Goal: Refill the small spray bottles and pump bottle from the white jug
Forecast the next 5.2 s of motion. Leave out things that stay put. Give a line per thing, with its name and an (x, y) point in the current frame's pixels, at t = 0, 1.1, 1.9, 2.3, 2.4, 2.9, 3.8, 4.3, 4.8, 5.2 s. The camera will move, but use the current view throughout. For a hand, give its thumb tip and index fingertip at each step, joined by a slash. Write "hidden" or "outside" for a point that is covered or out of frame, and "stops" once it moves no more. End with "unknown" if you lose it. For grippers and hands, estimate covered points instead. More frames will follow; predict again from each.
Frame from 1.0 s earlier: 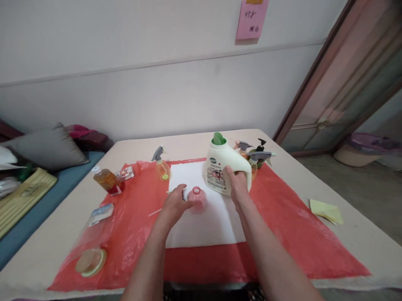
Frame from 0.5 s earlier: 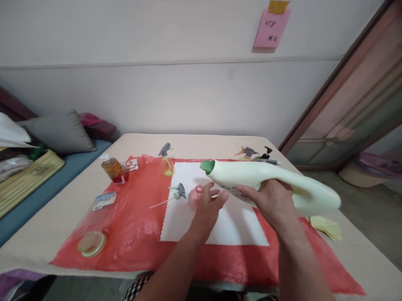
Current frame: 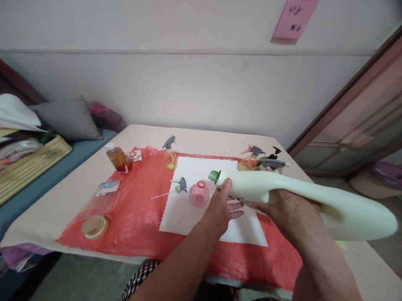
left hand: (226, 178)/(232, 184) (218, 184)/(229, 187) stops
right hand: (253, 195)/(263, 179) (254, 196)/(251, 170) (257, 192)/(252, 171) (258, 192)/(251, 171) (257, 192)/(251, 170) (257, 192)/(251, 169) (254, 192)/(247, 170) stops

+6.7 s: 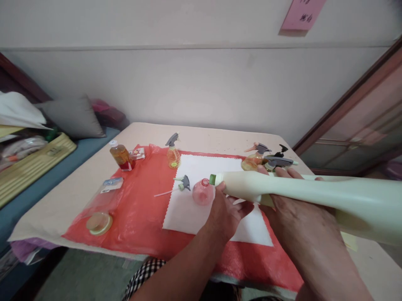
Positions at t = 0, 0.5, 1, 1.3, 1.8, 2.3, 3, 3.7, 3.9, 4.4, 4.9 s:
white detergent jug with green spout: (305, 191) (305, 192) (305, 192) (305, 192) (305, 192) (305, 192) (304, 193) (257, 171) (248, 167) (240, 169) (243, 170)
gray and pale green trigger spray head: (185, 183) (185, 183) (185, 183) (185, 183) (185, 183) (185, 183) (185, 183) (185, 183) (185, 183) (185, 179) (180, 154)
left hand: (226, 181)/(238, 181) (226, 181)/(238, 181) (226, 181)/(238, 181) (226, 181)/(238, 181) (225, 181)/(237, 181) (224, 181)/(237, 180) (225, 181)/(237, 181) (198, 171)/(199, 173) (185, 178)/(186, 176) (180, 184)/(183, 183) (187, 159)/(183, 157)

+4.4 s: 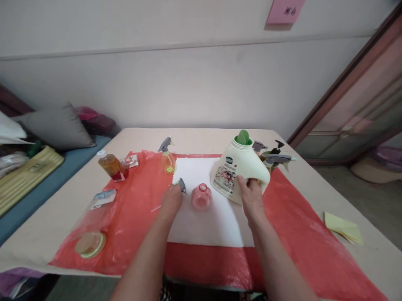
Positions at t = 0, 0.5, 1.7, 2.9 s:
pink translucent spray bottle: (201, 197) (201, 197) (202, 189) (200, 197)
gray and pale green trigger spray head: (181, 186) (170, 164) (180, 166) (174, 164)
left hand: (177, 191)/(180, 190) (180, 167)/(176, 165) (193, 174)/(185, 166) (176, 167)/(176, 163)

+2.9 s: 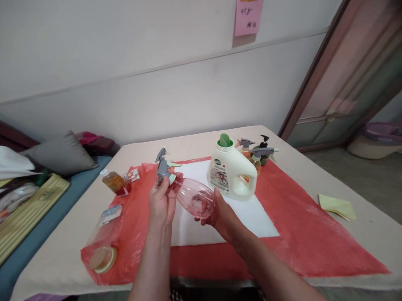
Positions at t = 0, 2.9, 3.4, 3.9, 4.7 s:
pink translucent spray bottle: (195, 198) (277, 173) stops
gray and pale green trigger spray head: (165, 171) (290, 154) stops
yellow translucent spray bottle: (166, 172) (166, 172) hidden hidden (196, 193)
gray and yellow trigger spray head: (161, 155) (161, 155) hidden hidden (164, 173)
left hand: (168, 174)/(169, 171) (163, 178)/(160, 177) unknown
right hand: (213, 185)/(198, 191) (269, 172)/(291, 166) (302, 162)/(325, 156) (297, 160)/(307, 154) (203, 199)/(206, 183)

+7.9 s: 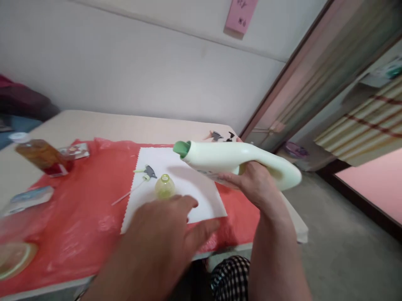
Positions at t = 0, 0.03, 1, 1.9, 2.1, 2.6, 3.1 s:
right hand: (218, 168)/(227, 148) (219, 169)/(227, 148) (211, 177)/(212, 150) (207, 177)/(206, 149) (207, 178)/(206, 151) (206, 178)/(203, 150) (206, 178)/(201, 150)

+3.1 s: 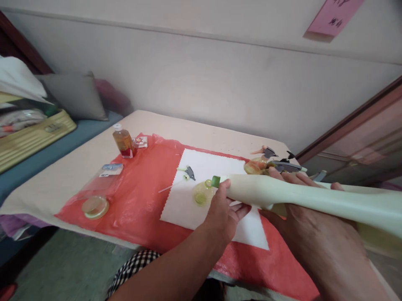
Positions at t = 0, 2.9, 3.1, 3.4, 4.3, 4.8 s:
right hand: (266, 198)/(267, 166) (285, 204)/(270, 170) (292, 206)/(271, 167) (293, 207)/(273, 166) (289, 209)/(262, 171) (283, 205)/(262, 163)

